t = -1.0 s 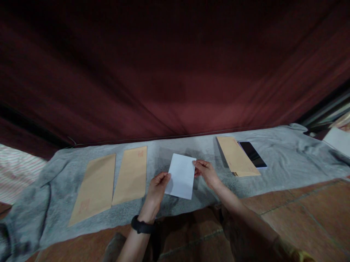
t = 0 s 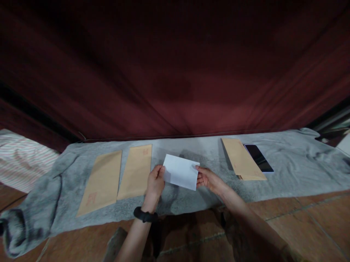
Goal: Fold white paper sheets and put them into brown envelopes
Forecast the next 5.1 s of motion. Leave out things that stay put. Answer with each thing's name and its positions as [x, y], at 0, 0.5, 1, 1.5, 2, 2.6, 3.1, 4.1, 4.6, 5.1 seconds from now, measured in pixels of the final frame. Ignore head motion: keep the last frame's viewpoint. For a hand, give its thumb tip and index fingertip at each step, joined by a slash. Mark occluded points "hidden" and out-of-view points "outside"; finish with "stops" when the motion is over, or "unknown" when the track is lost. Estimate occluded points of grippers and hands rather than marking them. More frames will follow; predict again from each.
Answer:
folded white paper: [181, 172] [180, 168] [183, 171] [182, 173] [186, 171] [188, 177] [188, 176] [205, 165] [210, 165] [207, 166]
brown envelope: [136, 171] [136, 171] [136, 171] [136, 171] [136, 171] [137, 170] [146, 169] [164, 168] [165, 167] [160, 174]
left hand: [166, 167]/[167, 173] [168, 169]/[168, 171] [171, 175]/[167, 174] [169, 175]/[167, 174] [173, 172]/[172, 173] [137, 174]/[129, 171] unknown
right hand: [196, 167]/[192, 175] [191, 172]/[191, 172] [180, 195]/[177, 178] [186, 198]/[187, 177] [197, 173]/[198, 164] [196, 178]/[195, 174] [197, 176]/[196, 172] [213, 165]/[212, 164] [217, 165]/[216, 163] [215, 166]/[212, 164]

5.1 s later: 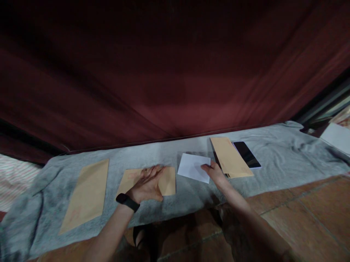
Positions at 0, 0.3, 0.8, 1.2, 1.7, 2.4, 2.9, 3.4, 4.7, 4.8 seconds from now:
left hand: [160, 199]/[166, 169] [162, 199]/[163, 169] [163, 194]/[163, 167] [165, 197]/[166, 172] [169, 188]/[170, 173] [170, 196]/[164, 167] [170, 196]/[165, 167] [170, 196]/[165, 167] [166, 195]/[165, 165] [166, 195]/[165, 165]
right hand: [202, 167]/[200, 165] [200, 167]/[199, 165] [196, 168]/[195, 167] [198, 169]/[195, 168] [202, 168]/[205, 154] [177, 183]/[172, 183] [173, 181]/[173, 186] [172, 180]/[170, 182] [171, 186]/[170, 190] [175, 181]/[172, 184]

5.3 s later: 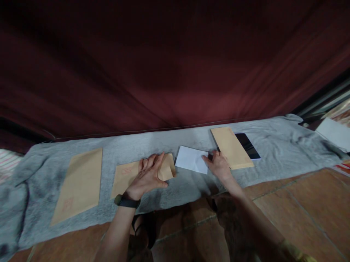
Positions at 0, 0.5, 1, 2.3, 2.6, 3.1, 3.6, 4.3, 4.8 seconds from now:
folded white paper: [192, 159] [190, 160] [189, 161] [188, 167] [188, 167] [186, 169] [184, 168] stops
brown envelope: [143, 175] [143, 175] [142, 174] [142, 173] [143, 174] [143, 174] [145, 174] [151, 174] [152, 174]
left hand: [165, 184]/[163, 154] [165, 184]/[163, 154] [164, 184]/[164, 155] [163, 184]/[165, 155] [163, 185]/[165, 156] [164, 188]/[166, 158] [166, 189]/[167, 158] [171, 192]/[173, 160] [134, 169]/[129, 161]
right hand: [205, 157]/[211, 153] [199, 160]/[205, 156] [198, 162]/[199, 153] [194, 162]/[193, 159] [194, 162]/[192, 160] [194, 158]/[194, 157] [191, 164]/[192, 165] [184, 168]/[185, 168] [185, 170]/[188, 170]

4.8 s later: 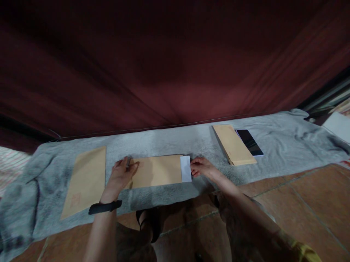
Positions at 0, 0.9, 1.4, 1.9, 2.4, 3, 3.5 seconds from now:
brown envelope: [154, 171] [159, 171] [160, 171] [159, 169] [161, 166] [175, 148] [181, 152]
left hand: [137, 166]/[131, 159] [140, 166]/[139, 169] [141, 166]/[140, 157] [142, 164]/[140, 154] [143, 157]/[138, 147] [154, 156]/[152, 146] [180, 178]/[183, 172]
right hand: [187, 166]/[190, 167] [185, 168]/[184, 170] [184, 167]/[184, 170] [184, 167]/[183, 170] [190, 156]/[187, 156] [189, 156]/[192, 157] [189, 170]/[190, 170]

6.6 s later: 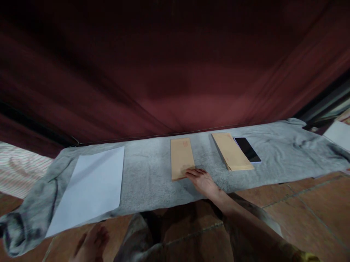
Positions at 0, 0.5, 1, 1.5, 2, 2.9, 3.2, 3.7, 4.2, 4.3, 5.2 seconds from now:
right hand: [192, 179]/[184, 177] [190, 178]/[190, 179] [193, 179]/[190, 176] [194, 179]/[191, 178] [194, 176]/[194, 178] [196, 176]/[196, 176] [196, 176]/[196, 176] [196, 175]/[196, 177] [196, 175]/[196, 177] [196, 175]/[196, 176] [192, 178]/[191, 176]

